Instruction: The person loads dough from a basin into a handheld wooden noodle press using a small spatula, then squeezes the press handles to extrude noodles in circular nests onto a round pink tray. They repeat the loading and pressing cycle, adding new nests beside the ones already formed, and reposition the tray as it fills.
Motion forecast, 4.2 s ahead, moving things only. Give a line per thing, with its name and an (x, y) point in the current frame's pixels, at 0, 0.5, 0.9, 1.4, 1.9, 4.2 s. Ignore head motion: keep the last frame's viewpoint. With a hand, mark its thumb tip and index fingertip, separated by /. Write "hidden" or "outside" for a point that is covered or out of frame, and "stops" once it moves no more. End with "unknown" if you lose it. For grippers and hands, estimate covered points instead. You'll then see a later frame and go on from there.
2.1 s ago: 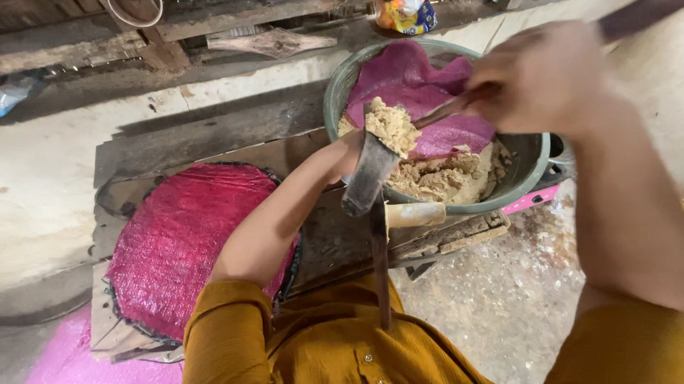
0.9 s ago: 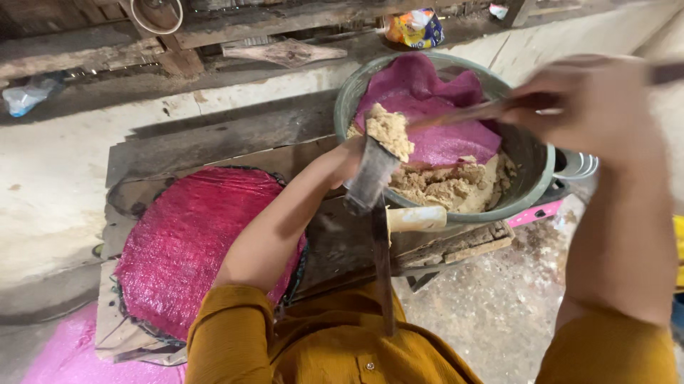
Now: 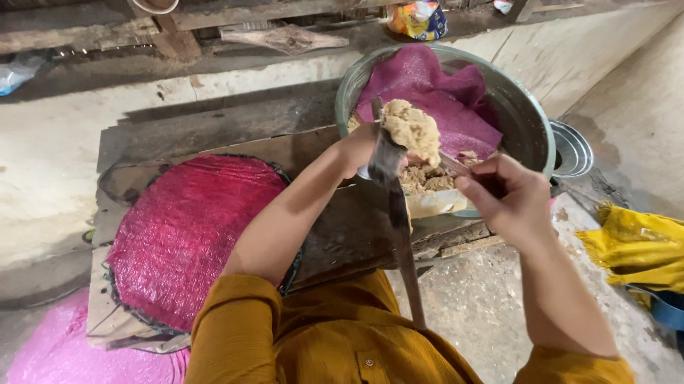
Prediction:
dark wooden noodle press half with metal barrel: (387, 153) (405, 148) (332, 141) (220, 164) (215, 225) (226, 270)
wooden noodle press half with white plunger: (401, 213) (408, 224) (361, 228) (318, 200) (240, 180) (245, 238)
long wooden spatula: (470, 176) (472, 171) (513, 179) (468, 194) (468, 194) hidden
left hand: (407, 153)/(415, 144) (422, 171)/(430, 159) (356, 144)/(366, 144) (250, 163)/(250, 119) (239, 234)/(223, 197) (56, 238)/(94, 233)
right hand: (467, 180)/(474, 179) (466, 177)/(477, 173) (484, 175)/(491, 158) (351, 195)/(300, 202) (283, 243)/(265, 176) (360, 258)/(346, 246)

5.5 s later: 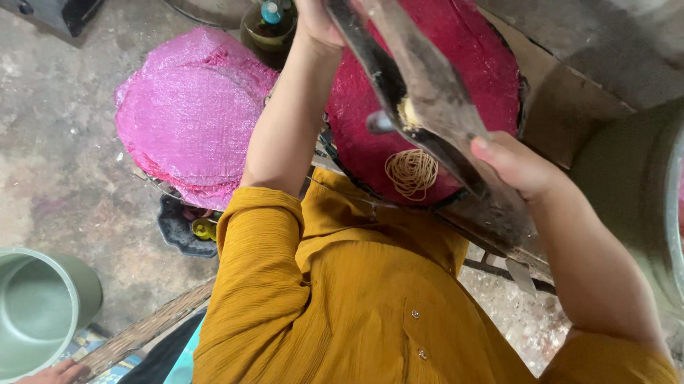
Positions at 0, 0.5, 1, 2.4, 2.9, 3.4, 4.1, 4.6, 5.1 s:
dark wooden noodle press half with metal barrel: (402, 113) (379, 119) (357, 111) (373, 69) (367, 64) (340, 89) (313, 108) (294, 123) (245, 158)
wooden noodle press half with white plunger: (440, 101) (417, 106) (397, 106) (401, 48) (401, 47) (368, 78) (395, 47) (254, 108) (194, 144)
right hand: (475, 146)/(451, 162) (464, 164)/(449, 172) (450, 169)/(444, 162) (447, 92)/(446, 107) (459, 94)/(461, 73) (427, 126)/(429, 104) (438, 112)/(450, 86) (354, 128)/(360, 120) (338, 129)/(345, 130)

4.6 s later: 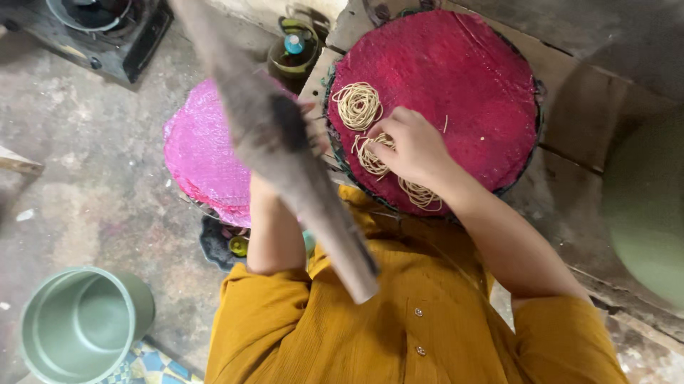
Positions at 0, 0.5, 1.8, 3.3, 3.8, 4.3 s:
dark wooden noodle press half with metal barrel: (310, 144) (266, 180) (274, 183) outside outside outside
wooden noodle press half with white plunger: (273, 133) (221, 170) (232, 165) outside outside outside
left hand: (299, 120)/(312, 119) (262, 167)/(275, 156) (286, 168)/(282, 140) outside outside outside
right hand: (368, 145)/(375, 137) (355, 147)/(362, 147) (454, 120)/(461, 116) outside outside outside

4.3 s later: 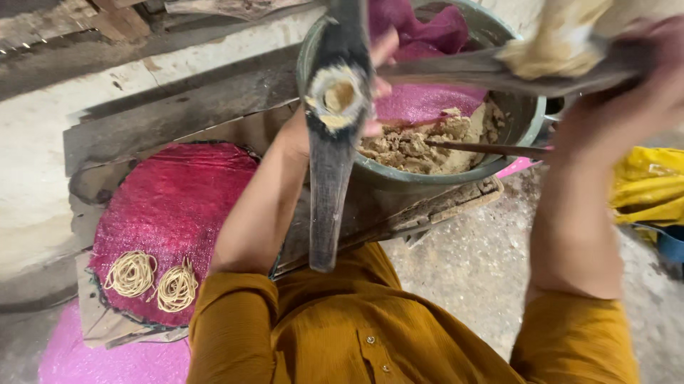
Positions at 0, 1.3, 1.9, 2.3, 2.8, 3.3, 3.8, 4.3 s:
dark wooden noodle press half with metal barrel: (336, 105) (268, 150) (298, 146) (370, 131) (386, 120) (369, 121) (360, 120) (381, 127)
wooden noodle press half with white plunger: (545, 64) (336, 192) (344, 213) (359, 205) (351, 198) (345, 201) (345, 209) (352, 210)
long wooden spatula: (497, 149) (498, 142) (531, 143) (543, 87) (524, 15) (534, 20) (530, 15) (499, 41)
left hand: (375, 112)/(379, 57) (297, 179)/(302, 140) (314, 183)/(328, 140) (376, 142)/(388, 113) (379, 134)/(378, 118) (368, 126)/(376, 109) (368, 127)/(380, 110) (374, 142)/(379, 124)
right hand: (647, 27)/(671, 15) (439, 149)/(447, 153) (479, 156)/(473, 152) (526, 106)/(514, 87) (453, 84)/(453, 69) (487, 53)/(501, 26) (460, 60)/(453, 36) (422, 92)/(418, 85)

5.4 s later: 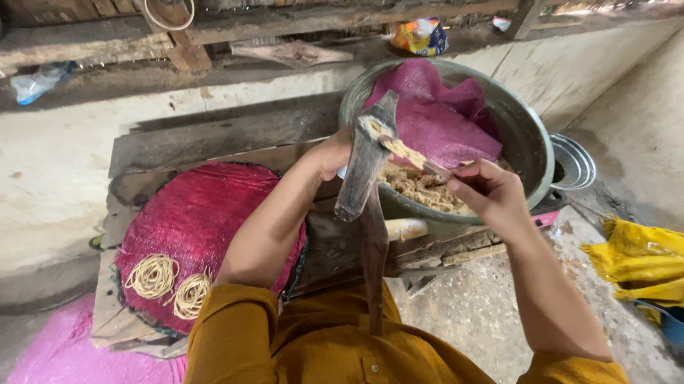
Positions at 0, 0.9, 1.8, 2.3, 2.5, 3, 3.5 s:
dark wooden noodle press half with metal barrel: (369, 147) (254, 207) (253, 220) (270, 216) (270, 213) (273, 217) (262, 225)
wooden noodle press half with white plunger: (375, 235) (355, 178) (323, 191) (295, 184) (291, 187) (298, 195) (287, 202)
long wooden spatula: (454, 179) (488, 183) stops
left hand: (385, 154)/(390, 139) (282, 225)/(286, 190) (219, 213)/(209, 132) (173, 140)/(212, 130) (165, 150)/(192, 146) (146, 150)/(181, 150) (119, 167)/(157, 169)
right hand: (452, 189)/(452, 183) (363, 206)/(354, 141) (359, 249)/(307, 218) (344, 207)/(320, 215) (336, 211)/(325, 218) (368, 224)/(359, 216) (363, 235)/(350, 220)

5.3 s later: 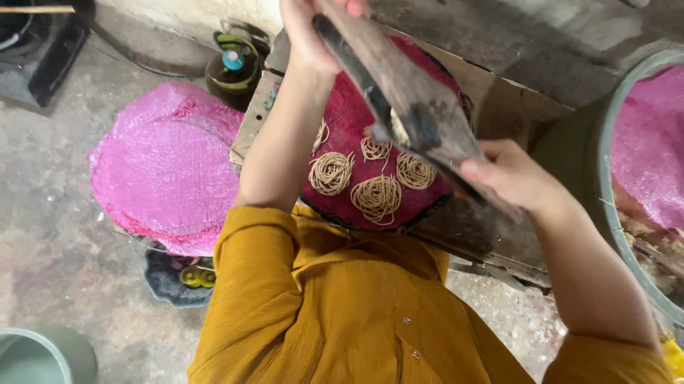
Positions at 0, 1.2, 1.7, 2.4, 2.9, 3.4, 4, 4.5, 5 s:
dark wooden noodle press half with metal barrel: (387, 119) (389, 120) (369, 87) (361, 88) (340, 104) (352, 92) (479, 109) (621, 232) (615, 204)
wooden noodle press half with white plunger: (427, 109) (422, 114) (394, 73) (391, 74) (368, 91) (380, 83) (514, 112) (676, 294) outside
left hand: outside/(338, 0) outside unknown
right hand: (471, 169)/(459, 168) (449, 160)/(443, 142) (435, 104)/(419, 124) (435, 113)/(435, 103) (418, 128)/(419, 113) (418, 129)/(425, 106) (527, 127)/(530, 112) outside outside

